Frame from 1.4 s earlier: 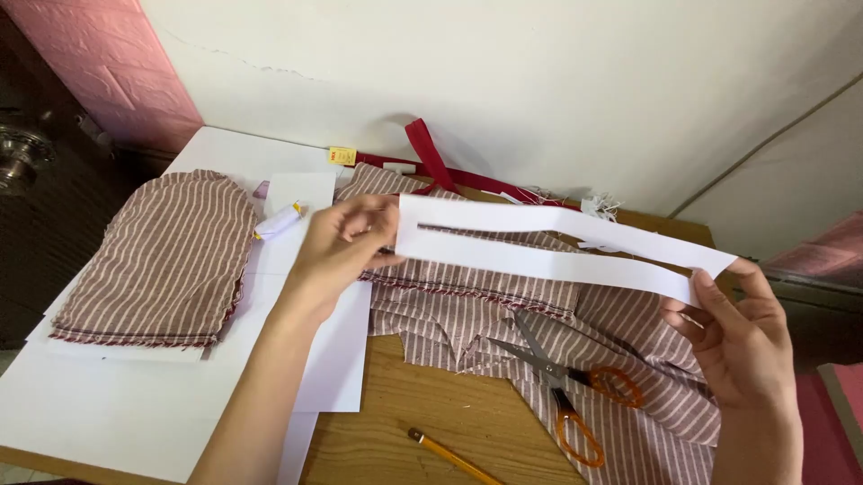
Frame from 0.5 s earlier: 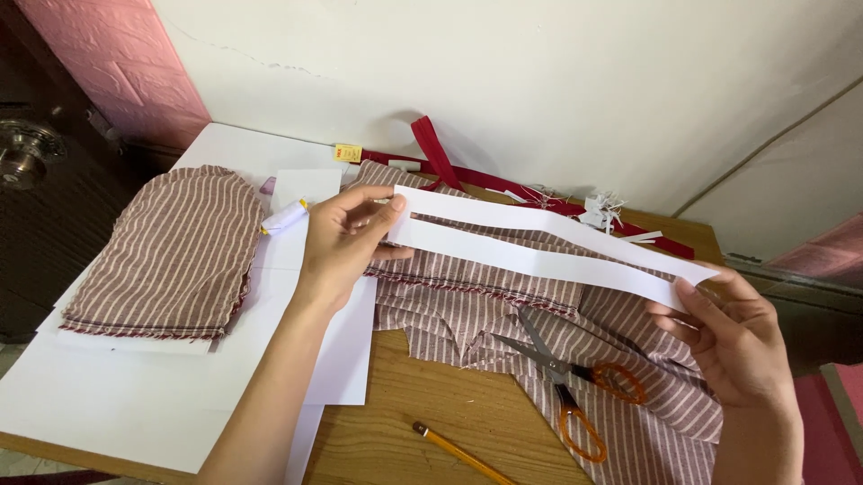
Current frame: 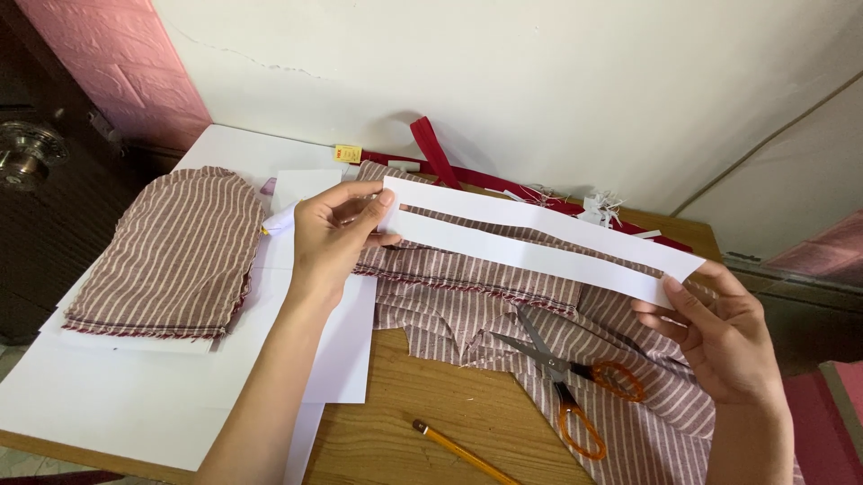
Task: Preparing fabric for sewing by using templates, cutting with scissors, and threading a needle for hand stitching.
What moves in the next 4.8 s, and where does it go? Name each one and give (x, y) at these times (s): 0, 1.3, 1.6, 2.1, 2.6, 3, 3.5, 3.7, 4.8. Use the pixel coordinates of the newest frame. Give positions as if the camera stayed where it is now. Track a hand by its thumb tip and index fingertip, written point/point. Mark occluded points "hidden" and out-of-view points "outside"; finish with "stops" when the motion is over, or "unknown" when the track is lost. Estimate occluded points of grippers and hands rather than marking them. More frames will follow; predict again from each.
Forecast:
white slotted paper template: (537, 236) (518, 231) (526, 233) (526, 239) (538, 238) (531, 238) (510, 246) (480, 271) (470, 414)
orange-handled scissors: (558, 366) (558, 366) (558, 366) (558, 366) (558, 366) (558, 366) (558, 366) (558, 366) (599, 423)
left hand: (391, 198)/(388, 186) (381, 194)/(373, 181) (391, 204)/(387, 185) (387, 201)/(384, 179) (392, 201)/(389, 181) (401, 210)/(395, 182) (381, 191)/(359, 148) (378, 192)/(375, 183) (441, 306)/(451, 315)
right hand: (672, 288)/(674, 272) (663, 289)/(667, 270) (666, 283)/(667, 262) (654, 288)/(653, 266) (687, 285)/(694, 274) (666, 284)/(660, 258) (638, 327)/(625, 308) (595, 380)/(573, 355) (627, 467)/(631, 457)

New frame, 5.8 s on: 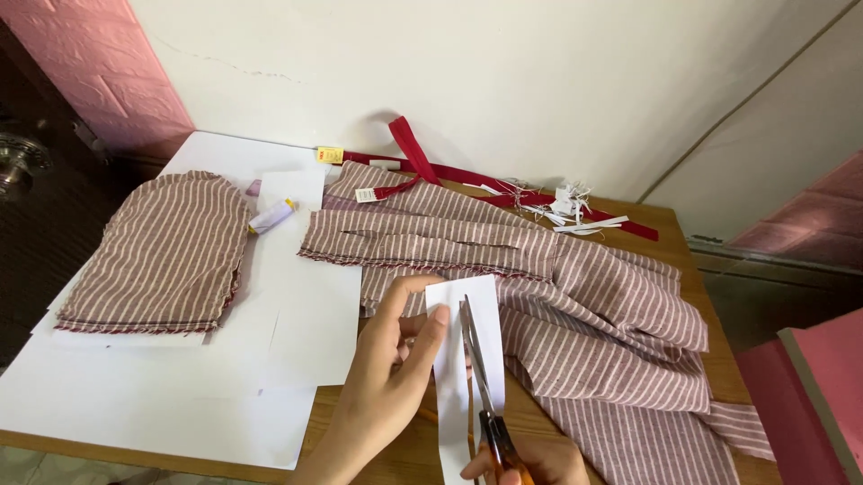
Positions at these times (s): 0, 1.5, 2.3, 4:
white slotted paper template: (471, 404) (470, 400) (460, 380) (663, 406)
orange-handled scissors: (487, 404) (503, 396) (567, 377) (578, 368)
left hand: (446, 315)/(453, 295) (446, 317)/(438, 293) (410, 297)/(402, 278) (553, 378)/(542, 321)
right hand: (497, 455)/(468, 480) (557, 423)/(503, 407) (528, 454)/(538, 378) (797, 445)/(779, 434)

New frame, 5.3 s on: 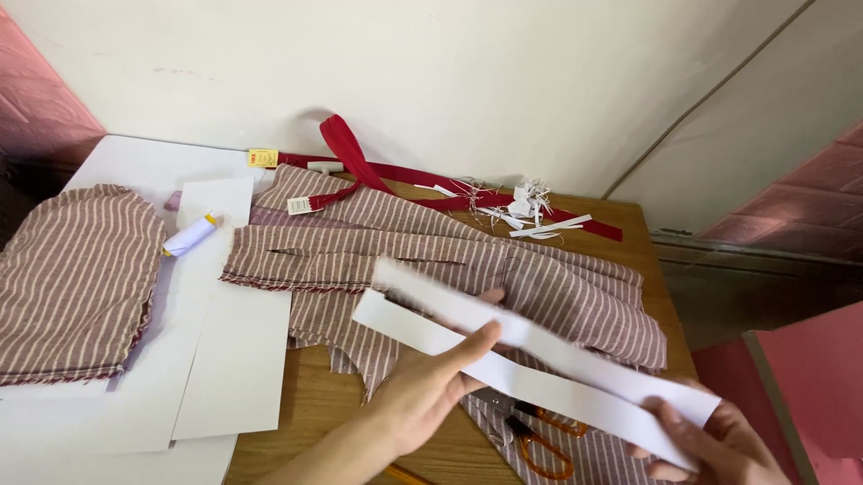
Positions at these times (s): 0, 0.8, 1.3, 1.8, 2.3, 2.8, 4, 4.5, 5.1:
white slotted paper template: (539, 366) (654, 413) (666, 354) (653, 349) (607, 340) (594, 388) (624, 322) (625, 329) (625, 321)
left hand: (487, 336)/(497, 306) (561, 342)/(559, 348) (497, 297)/(470, 260) (534, 285)/(526, 284) (515, 283)/(512, 265) (514, 293)/(519, 270) (475, 323)/(461, 293) (496, 342)/(461, 306) (472, 313)/(467, 315)
right hand: (666, 413)/(642, 389) (582, 411)/(590, 315) (553, 339)/(572, 259) (539, 325)/(569, 254) (534, 361)/(550, 267) (559, 393)/(572, 395) (581, 322)/(584, 338) (583, 323)/(597, 346) (594, 323)/(609, 343)

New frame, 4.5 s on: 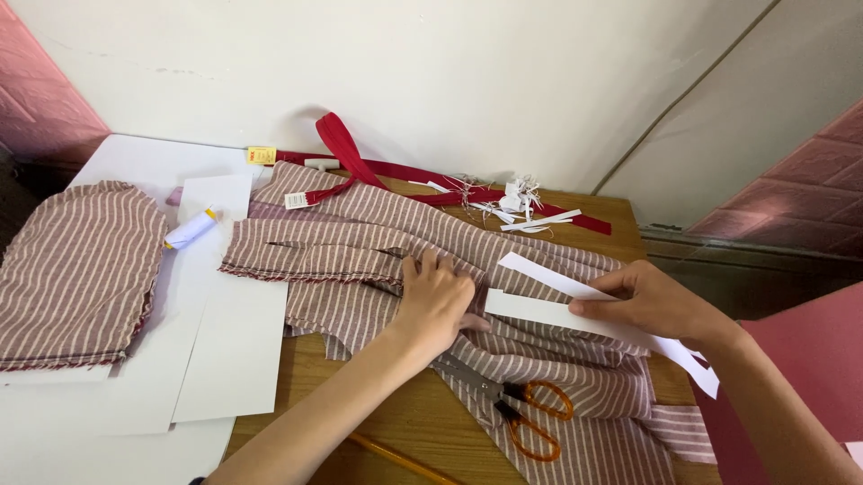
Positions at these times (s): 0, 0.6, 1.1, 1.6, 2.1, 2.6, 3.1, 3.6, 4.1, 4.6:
white slotted paper template: (610, 313) (611, 307) (609, 298) (611, 293) (608, 292) (603, 285) (596, 267) (591, 294) (594, 292) (594, 300)
left hand: (488, 329)/(454, 296) (463, 300)/(459, 302) (465, 307)/(459, 308) (469, 307)/(460, 310) (474, 310)/(462, 306) (469, 308)/(482, 286) (475, 301)/(469, 263) (464, 311)/(463, 293) (493, 302)/(461, 300) (492, 300)/(460, 284)
right hand: (570, 308)/(584, 330) (581, 309)/(596, 328) (579, 297)/(595, 318) (582, 295)/(590, 316) (570, 289)/(572, 307) (546, 281)/(549, 301) (542, 269)/(557, 292) (539, 290)/(546, 298) (545, 292)/(538, 291) (550, 298)/(554, 316)

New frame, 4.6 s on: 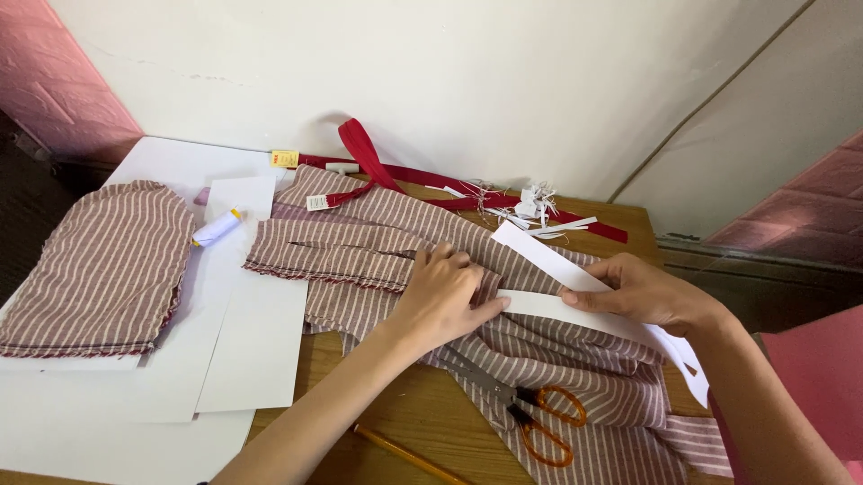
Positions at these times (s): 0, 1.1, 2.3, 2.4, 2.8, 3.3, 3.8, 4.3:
white slotted paper template: (610, 304) (601, 306) (582, 272) (566, 280) (631, 280) (550, 209) (516, 222) (495, 224)
long striped fabric strip with slit: (374, 257) (371, 257) (371, 254) (373, 257) (371, 256) (379, 268) (381, 262) (353, 270)
left hand: (506, 302)/(475, 285) (489, 284)/(477, 287) (514, 263)/(504, 281) (522, 267)/(508, 285) (465, 299)/(460, 273) (263, 252)/(246, 248) (268, 248)/(261, 249) (209, 281)/(216, 266)
right hand: (565, 301)/(568, 319) (560, 305)/(548, 297) (523, 271)/(533, 274) (509, 278)/(524, 281) (596, 294)/(595, 291) (515, 203)/(513, 186) (468, 192)/(474, 175) (415, 451)/(427, 420)

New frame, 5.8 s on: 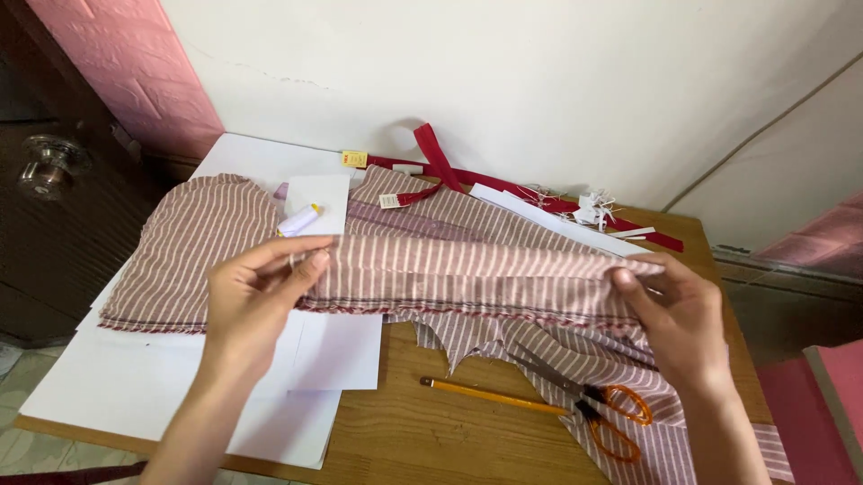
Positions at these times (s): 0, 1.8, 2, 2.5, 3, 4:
long striped fabric strip with slit: (472, 280) (466, 351) (456, 352) stops
white thread spool with yellow ends: (299, 220) (299, 220) (299, 220) (311, 207) (368, 272) (326, 252)
left hand: (327, 266)/(322, 238) outside (249, 399)/(265, 399) (320, 220)/(314, 211) (347, 273)/(363, 259) (532, 275)/(534, 263)
right hand: (622, 283)/(614, 274) (569, 357)/(576, 353) (581, 332)/(596, 309) (499, 278)/(491, 259) (406, 279)/(399, 279) (542, 276)/(523, 281)

